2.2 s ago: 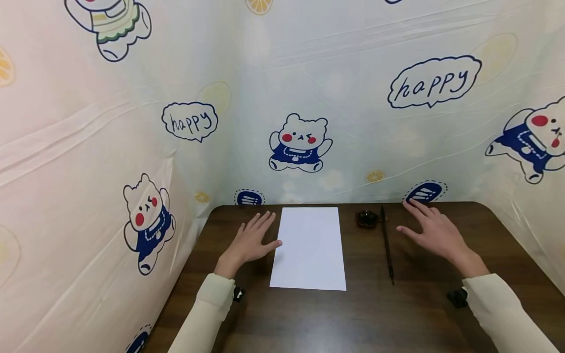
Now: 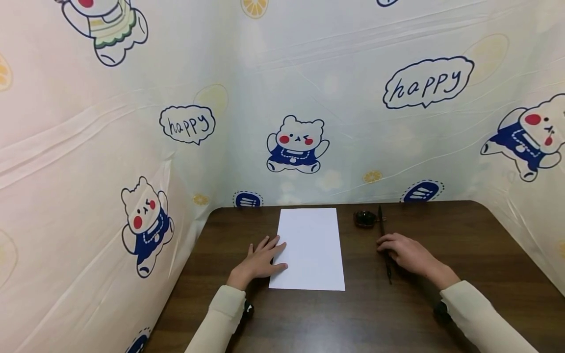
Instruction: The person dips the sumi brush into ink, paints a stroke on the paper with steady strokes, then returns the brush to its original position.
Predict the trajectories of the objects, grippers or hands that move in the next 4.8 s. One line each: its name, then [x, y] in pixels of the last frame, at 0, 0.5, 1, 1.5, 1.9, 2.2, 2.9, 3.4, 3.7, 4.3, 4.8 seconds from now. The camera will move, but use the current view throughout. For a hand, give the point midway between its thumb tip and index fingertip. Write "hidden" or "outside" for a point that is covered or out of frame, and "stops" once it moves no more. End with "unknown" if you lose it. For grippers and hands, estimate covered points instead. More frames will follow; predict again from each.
dark sumi ink brush: [385, 243] [384, 243] [383, 240] [382, 235] [385, 226] [387, 220] [389, 212] [388, 207] [387, 204] [384, 201] [381, 201]
right hand: [377, 253] [378, 255] [375, 249] [375, 241] [376, 233] [377, 225] [378, 215] [377, 211] [378, 207] [376, 202] [374, 200]

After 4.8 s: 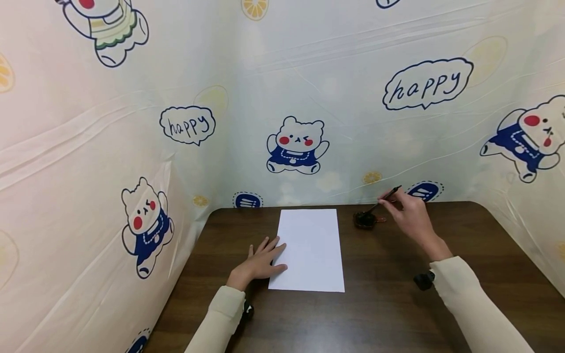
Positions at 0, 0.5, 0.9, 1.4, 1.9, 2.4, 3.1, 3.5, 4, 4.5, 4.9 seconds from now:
dark sumi ink brush: [380, 202] [383, 204] [388, 205] [389, 204] [391, 204] [393, 206] [394, 206] [396, 205] [401, 205] [406, 207] [408, 207]
right hand: [374, 201] [376, 203] [381, 205] [381, 203] [384, 201] [383, 205] [385, 204] [390, 201] [396, 204] [401, 204] [403, 204]

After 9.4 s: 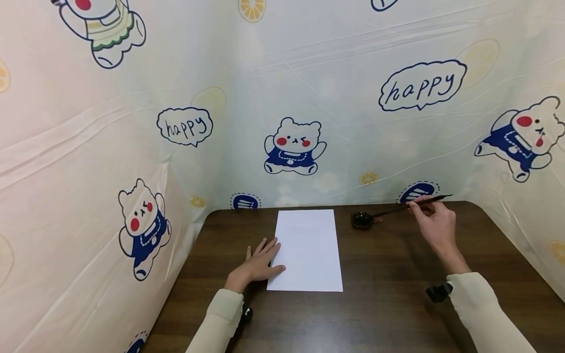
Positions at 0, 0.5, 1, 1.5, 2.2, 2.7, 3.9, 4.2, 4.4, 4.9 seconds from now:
dark sumi ink brush: [411, 206] [403, 209] [404, 214] [404, 213] [406, 213] [409, 213] [410, 205] [405, 202] [402, 199] [388, 196]
right hand: [405, 203] [398, 207] [401, 210] [402, 210] [404, 210] [407, 210] [405, 202] [399, 199] [394, 198] [383, 193]

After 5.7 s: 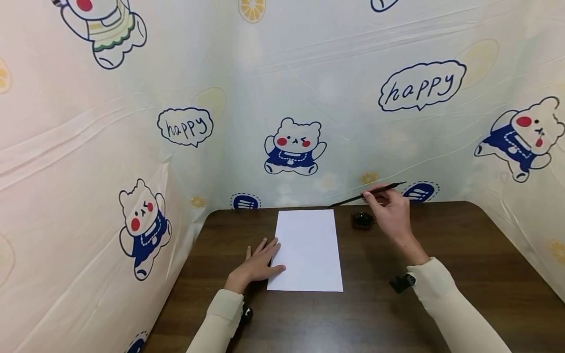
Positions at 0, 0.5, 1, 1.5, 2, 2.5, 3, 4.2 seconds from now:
dark sumi ink brush: [365, 195] [347, 199] [336, 203] [327, 206] [321, 207] [315, 211] [314, 214] [306, 221]
right hand: [358, 193] [340, 196] [328, 199] [320, 202] [313, 205] [308, 208] [305, 211] [298, 218]

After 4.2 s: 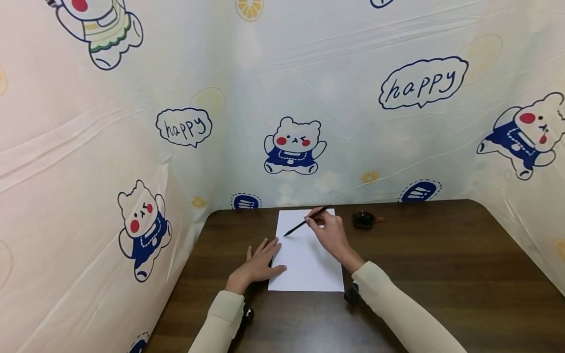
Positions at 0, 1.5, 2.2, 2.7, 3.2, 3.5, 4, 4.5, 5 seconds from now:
dark sumi ink brush: [306, 221] [310, 226] [316, 226] [321, 225] [324, 224] [328, 224] [333, 224] [339, 223] [344, 224]
right hand: [299, 218] [301, 223] [308, 222] [313, 221] [317, 221] [320, 220] [325, 220] [332, 220] [337, 220]

